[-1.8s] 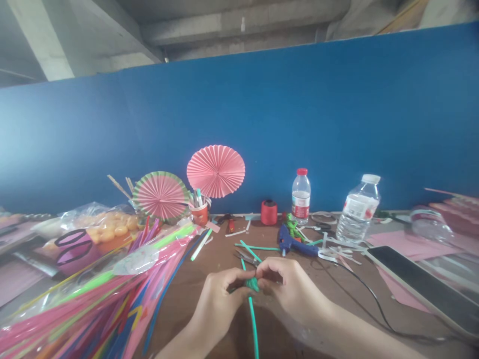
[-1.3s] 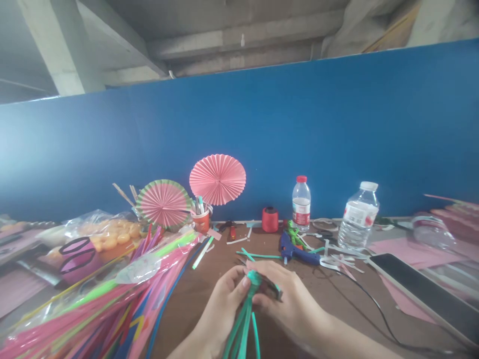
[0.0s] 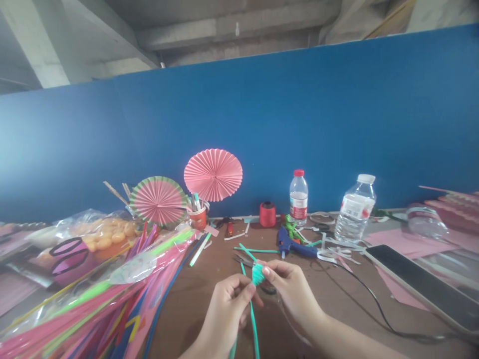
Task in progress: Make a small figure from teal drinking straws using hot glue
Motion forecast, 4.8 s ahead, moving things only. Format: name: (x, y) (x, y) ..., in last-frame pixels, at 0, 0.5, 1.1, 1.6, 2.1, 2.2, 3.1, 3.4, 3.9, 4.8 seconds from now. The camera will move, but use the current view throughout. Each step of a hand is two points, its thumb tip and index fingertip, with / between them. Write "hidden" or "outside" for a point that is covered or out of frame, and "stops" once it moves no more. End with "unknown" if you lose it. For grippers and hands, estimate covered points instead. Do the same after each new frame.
knotted teal straw bundle: (256, 277) (256, 280) (272, 300) (278, 310) (279, 315) (280, 315) (273, 257) (306, 256) (278, 268) (273, 267)
left hand: (255, 280)/(258, 301) (255, 283)/(258, 304) (260, 305)/(268, 307) (263, 314)/(278, 319) (264, 317)/(275, 323) (266, 318)/(274, 323) (244, 284)/(247, 294) (215, 264)/(219, 268) (279, 267)/(288, 274) (269, 277)/(276, 286)
right hand: (261, 268)/(258, 273) (261, 272)/(257, 272) (277, 253)/(256, 277) (276, 257)/(255, 289) (270, 262)/(245, 294) (269, 261)/(243, 292) (289, 240)/(285, 229) (317, 230)/(308, 213) (295, 250)/(281, 236) (274, 256)/(267, 251)

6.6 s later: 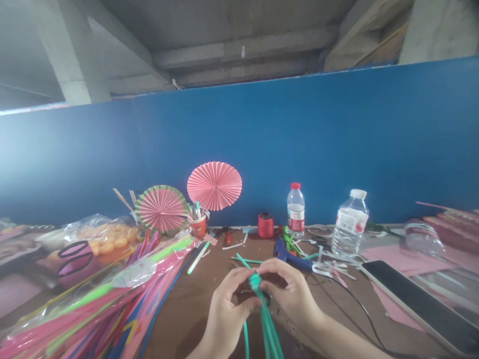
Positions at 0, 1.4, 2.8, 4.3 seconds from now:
knotted teal straw bundle: (260, 296) (257, 304) (260, 306) (248, 285)
left hand: (261, 299)/(258, 272) (249, 300)/(257, 287) (252, 298)/(256, 288) (250, 292)/(253, 280)
right hand: (261, 285)/(258, 276) (265, 294)/(260, 288) (264, 295)/(257, 288) (260, 287)/(257, 291)

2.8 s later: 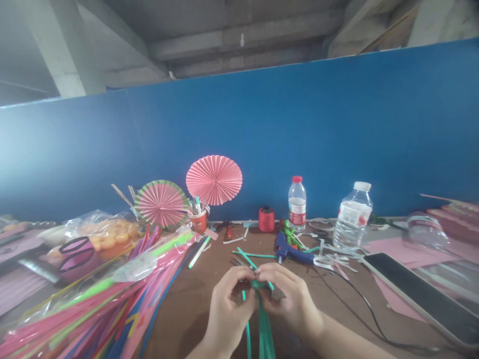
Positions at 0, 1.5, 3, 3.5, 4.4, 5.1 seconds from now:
knotted teal straw bundle: (260, 299) (249, 279) (249, 283) (244, 286) (249, 272) (248, 276)
left hand: (253, 291)/(257, 281) (251, 286)/(254, 273) (251, 291)/(256, 278) (246, 290)/(251, 286) (244, 274)/(245, 269) (239, 279)/(243, 281)

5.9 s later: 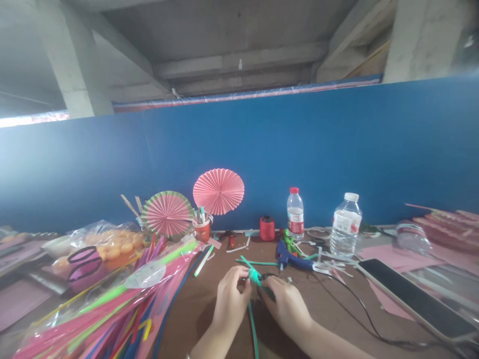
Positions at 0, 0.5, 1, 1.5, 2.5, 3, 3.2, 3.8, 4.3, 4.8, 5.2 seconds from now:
knotted teal straw bundle: (256, 278) (255, 281) (254, 283) (259, 301) (260, 304) (252, 300) (254, 299) (253, 299) (253, 273) (258, 273) (254, 275)
left hand: (245, 282)/(252, 279) (246, 282)/(251, 283) (246, 281)/(251, 281) (252, 283)/(255, 284) (256, 285)/(258, 285) (251, 279)/(257, 274) (252, 279)/(257, 273) (254, 281)/(252, 277) (242, 269)/(239, 272) (218, 262)/(222, 270) (252, 277)/(252, 273)
right hand: (266, 288)/(264, 294) (264, 297)/(258, 297) (260, 292)/(259, 298) (264, 282)/(259, 283) (265, 284)/(261, 286) (266, 284)/(262, 281) (265, 287)/(262, 280) (265, 287)/(262, 278) (259, 288)/(260, 297) (264, 282)/(266, 290) (261, 281)/(264, 297)

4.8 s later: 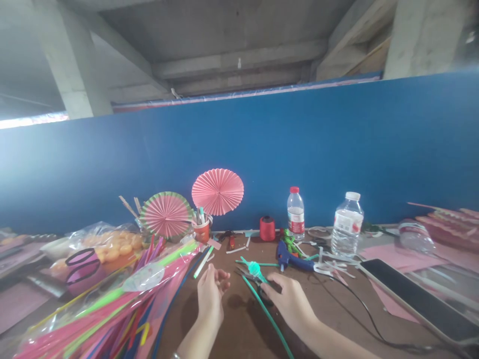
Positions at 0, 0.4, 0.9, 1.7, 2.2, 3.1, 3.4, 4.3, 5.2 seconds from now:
knotted teal straw bundle: (258, 274) (254, 277) (270, 280) (257, 277) (243, 280) (221, 268) (230, 269) (241, 271) (230, 272)
long teal straw: (269, 317) (269, 317) (269, 317) (269, 317) (269, 317) (268, 284) (269, 263) (247, 266) (254, 263)
left hand: (218, 264)/(221, 272) (252, 280)/(251, 275) (205, 262)/(208, 271) (255, 281)/(255, 285) (237, 267)/(241, 272) (223, 262)/(219, 256) (233, 266)/(229, 268) (243, 272)/(240, 271) (230, 265)/(229, 266)
right hand: (264, 284)/(266, 292) (261, 284)/(264, 300) (270, 273)/(267, 287) (259, 284)/(261, 295) (266, 284)/(270, 289) (273, 284)/(271, 291) (272, 265)/(273, 270) (255, 270)/(252, 278) (262, 263)/(258, 268)

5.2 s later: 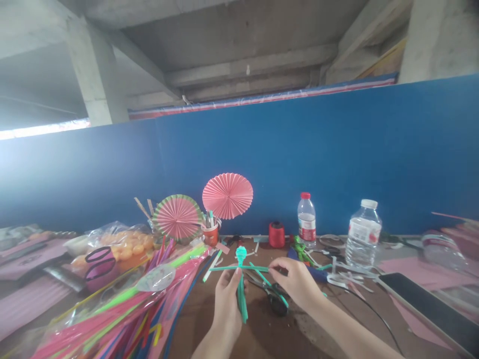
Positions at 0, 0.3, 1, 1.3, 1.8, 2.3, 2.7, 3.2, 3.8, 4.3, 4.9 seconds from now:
knotted teal straw bundle: (241, 276) (241, 276) (240, 277) (240, 278) (227, 274) (213, 267) (225, 271) (234, 277) (238, 281) stops
long teal straw: (266, 269) (266, 269) (267, 270) (267, 269) (258, 254) (238, 245) (255, 252) (262, 264) stops
black-handled scissors: (272, 292) (272, 292) (272, 292) (272, 292) (268, 289) (272, 291) (260, 291) (255, 295) (260, 292) stops
short teal straw: (263, 277) (263, 277) (263, 277) (263, 277) (263, 277) (254, 281) (243, 311) stops
left hand: (241, 269)/(239, 270) (240, 268)/(239, 272) (241, 269)/(238, 272) (240, 269)/(239, 274) (226, 264)/(226, 269) (211, 258)/(213, 264) (223, 261)/(224, 266) (231, 266)/(233, 272) (235, 270)/(238, 281) stops
right hand: (274, 269)/(269, 274) (275, 269)/(270, 275) (275, 269)/(271, 274) (276, 269)/(271, 273) (281, 298)/(278, 296) (281, 302)/(277, 299) (250, 304)/(255, 309) (248, 308)/(251, 315) (252, 300)/(262, 321) stops

